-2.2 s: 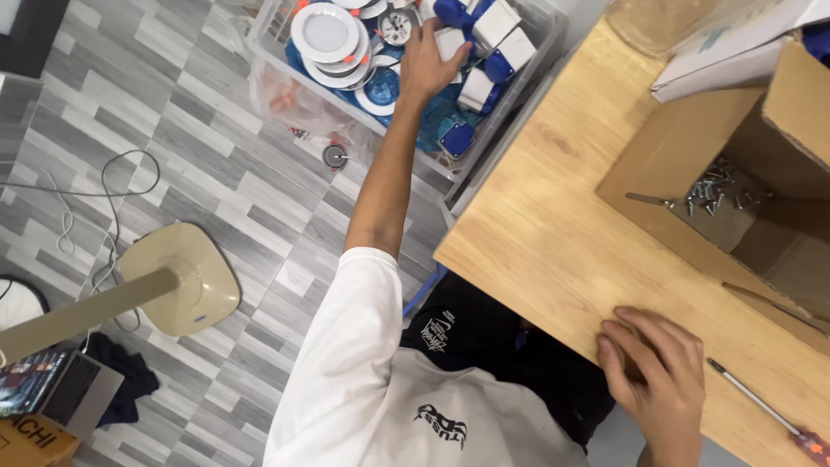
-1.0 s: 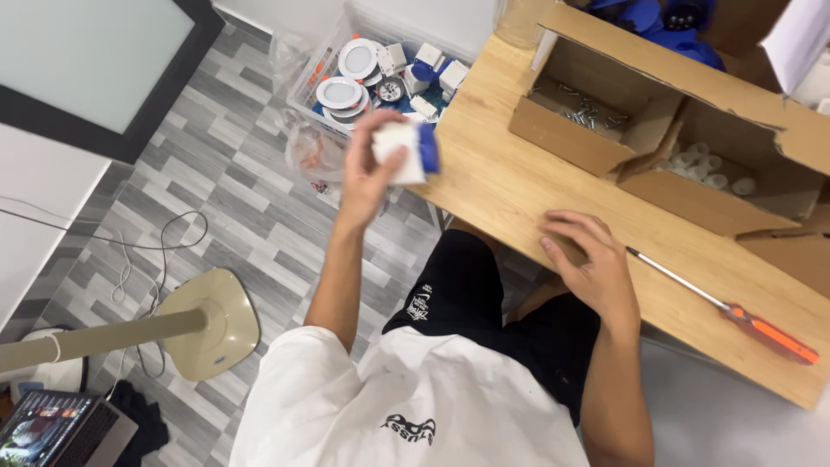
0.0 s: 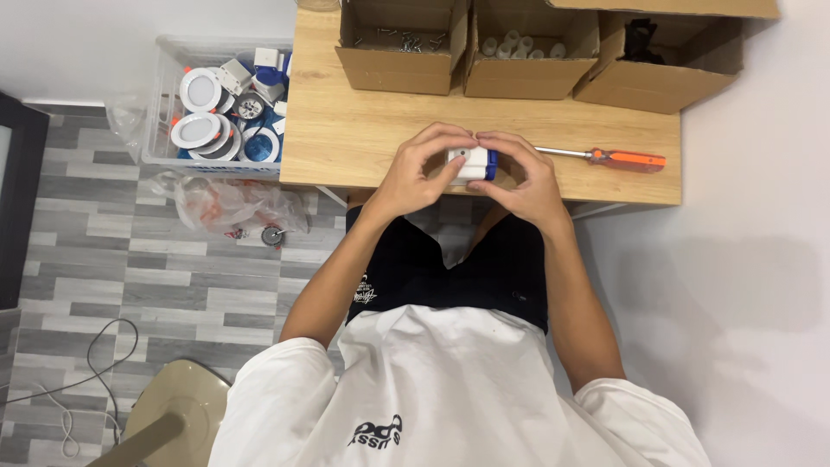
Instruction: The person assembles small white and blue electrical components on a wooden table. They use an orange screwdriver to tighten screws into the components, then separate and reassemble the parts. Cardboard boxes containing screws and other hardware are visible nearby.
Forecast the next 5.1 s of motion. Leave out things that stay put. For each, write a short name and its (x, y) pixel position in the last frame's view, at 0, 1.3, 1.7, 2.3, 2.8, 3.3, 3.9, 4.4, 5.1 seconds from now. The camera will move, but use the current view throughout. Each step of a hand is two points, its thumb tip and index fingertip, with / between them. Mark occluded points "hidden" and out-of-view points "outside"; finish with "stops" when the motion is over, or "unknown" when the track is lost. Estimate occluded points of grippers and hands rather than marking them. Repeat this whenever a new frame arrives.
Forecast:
white and blue electrical socket: (471, 163) (475, 151) (476, 151) (478, 151) (479, 151) (479, 152) (481, 149) (480, 153) (482, 156)
small white plastic cap: (460, 156) (465, 146) (467, 147) (469, 148) (470, 147) (471, 149) (474, 139) (491, 80) hidden
left hand: (464, 160)/(478, 145) (480, 160)/(479, 129) (480, 161)/(476, 116) (481, 162)/(473, 134) (481, 162)/(474, 129) (479, 162)/(472, 128) (480, 152)/(477, 122) (490, 91)/(503, 67) (510, 38)/(508, 31)

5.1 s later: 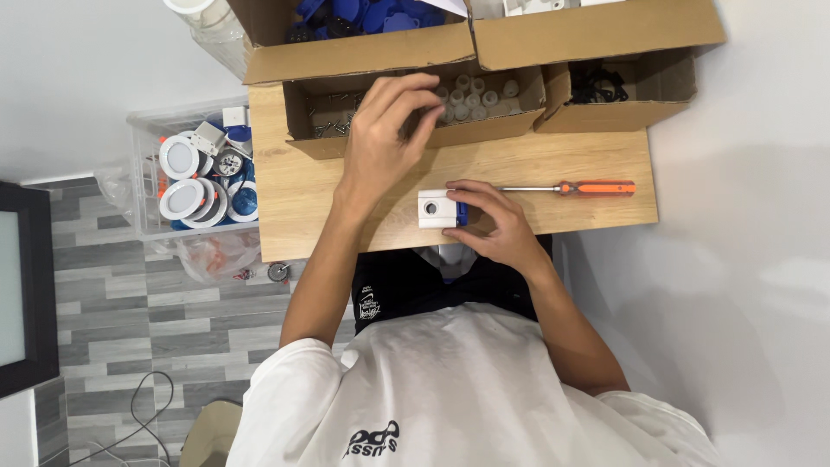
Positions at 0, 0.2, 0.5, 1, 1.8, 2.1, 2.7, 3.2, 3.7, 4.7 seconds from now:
white and blue electrical socket: (441, 209) (442, 211) (441, 210) (429, 179) stops
left hand: (441, 107)/(437, 102) (444, 148)/(443, 140) (462, 230)/(452, 206) (447, 193)/(444, 171) (449, 192)/(444, 159) (450, 194)/(444, 161) (451, 195)/(445, 163) (452, 195)/(446, 163) (444, 199)/(442, 159) (442, 199)/(440, 153)
right hand: (444, 232)/(447, 195) (445, 239)/(446, 194) (559, 195)/(576, 166) (575, 196)/(586, 177) (598, 196)/(608, 190) (599, 187)/(598, 185) (589, 214)/(595, 199) (586, 201)/(588, 192) (589, 187)/(581, 192) (582, 210)/(596, 192)

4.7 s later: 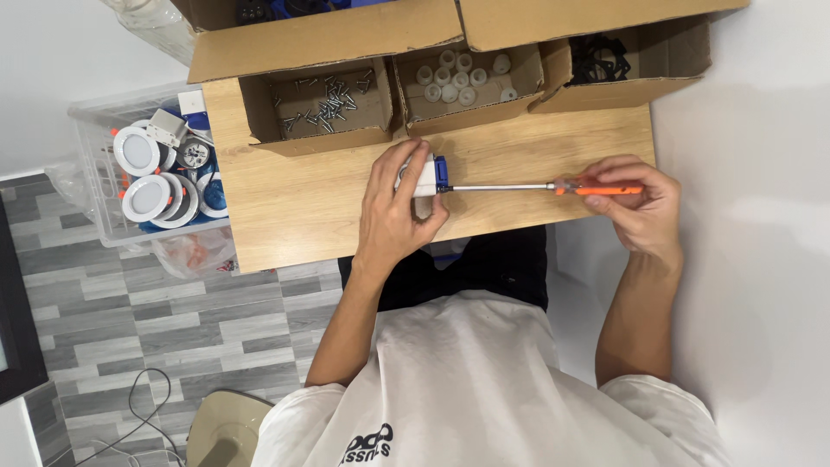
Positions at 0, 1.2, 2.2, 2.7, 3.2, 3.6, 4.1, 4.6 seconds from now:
right hand: (585, 196)/(601, 176) (581, 195)/(584, 182) (602, 182)/(605, 180) (595, 172)/(587, 166) (582, 196)/(596, 178) (585, 188)/(592, 176) (584, 176)/(583, 172) (590, 166)/(579, 170)

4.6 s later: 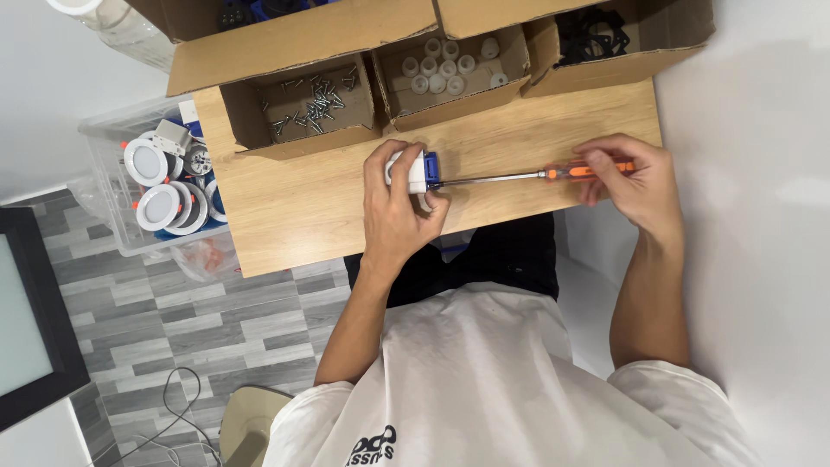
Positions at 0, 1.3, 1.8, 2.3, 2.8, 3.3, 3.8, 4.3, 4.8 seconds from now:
orange-handled screwdriver: (538, 174) (544, 170) (547, 173) (548, 171) (558, 169) (558, 165) (561, 175) (565, 176) (583, 178)
left hand: (425, 191)/(420, 145) (429, 189)/(419, 151) (430, 189)/(418, 150) (430, 187)/(419, 151) (431, 184)/(419, 149) (433, 188)/(426, 151) (436, 190)/(429, 159) (438, 190)/(429, 159) (442, 195)/(436, 190)
right hand: (588, 150)/(578, 155) (589, 166)/(591, 158) (606, 142)/(589, 162) (614, 145)/(593, 150) (602, 180)/(626, 152) (616, 163)/(625, 151) (620, 180)/(629, 187) (620, 181)/(628, 169) (650, 182)/(660, 172)

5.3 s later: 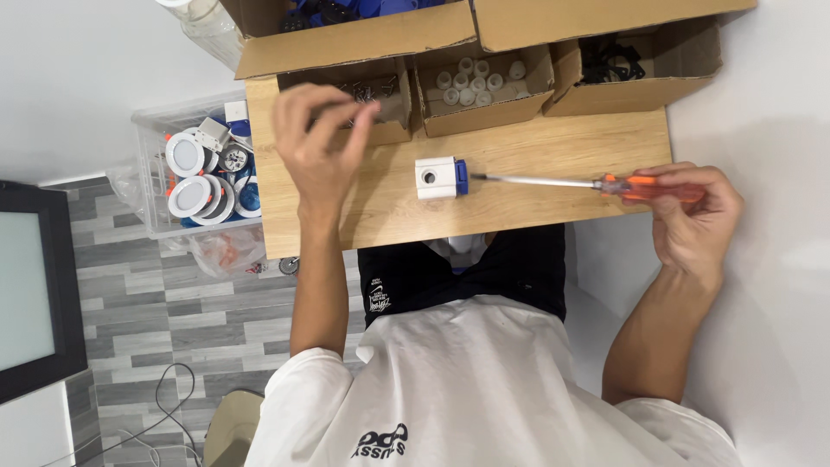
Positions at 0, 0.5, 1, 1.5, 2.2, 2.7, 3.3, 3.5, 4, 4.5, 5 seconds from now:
orange-handled screwdriver: (593, 184) (595, 177) (576, 187) (570, 196) (567, 201) (563, 202) stops
left hand: (374, 103)/(358, 107) (470, 195)/(448, 159) (466, 205)/(455, 178) (471, 213)/(460, 183) stops
right hand: (656, 188)/(664, 183) (659, 197)/(671, 182) (646, 187)/(646, 182) (633, 191)/(633, 185) (620, 196)/(617, 189) (617, 175)/(604, 177) (621, 180)/(606, 178) (611, 208)/(619, 188) (618, 191)/(612, 190) (613, 190)/(609, 186) (617, 187)/(602, 193)

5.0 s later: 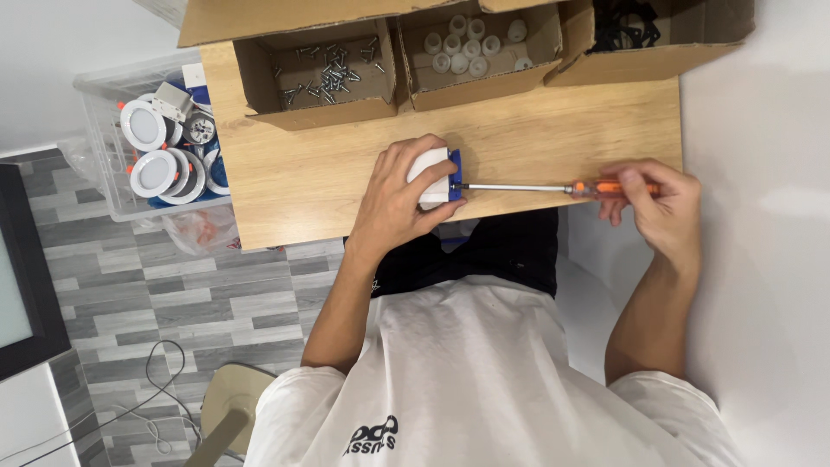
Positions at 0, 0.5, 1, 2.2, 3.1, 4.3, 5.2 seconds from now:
orange-handled screwdriver: (564, 189) (566, 189) (567, 190) (568, 194) (588, 190) (583, 188) (570, 198)
left hand: (465, 198)/(452, 167) (464, 198)/(451, 168) (466, 200)/(452, 168) (448, 189)/(449, 170) (352, 84)/(331, 89) (470, 195)/(448, 175) (466, 194)/(461, 175)
right hand: (623, 169)/(605, 174) (608, 203)/(610, 166) (604, 208)/(623, 175) (626, 185)/(616, 181) (654, 192)/(652, 190) (669, 191)/(657, 187) (651, 194)/(636, 190)

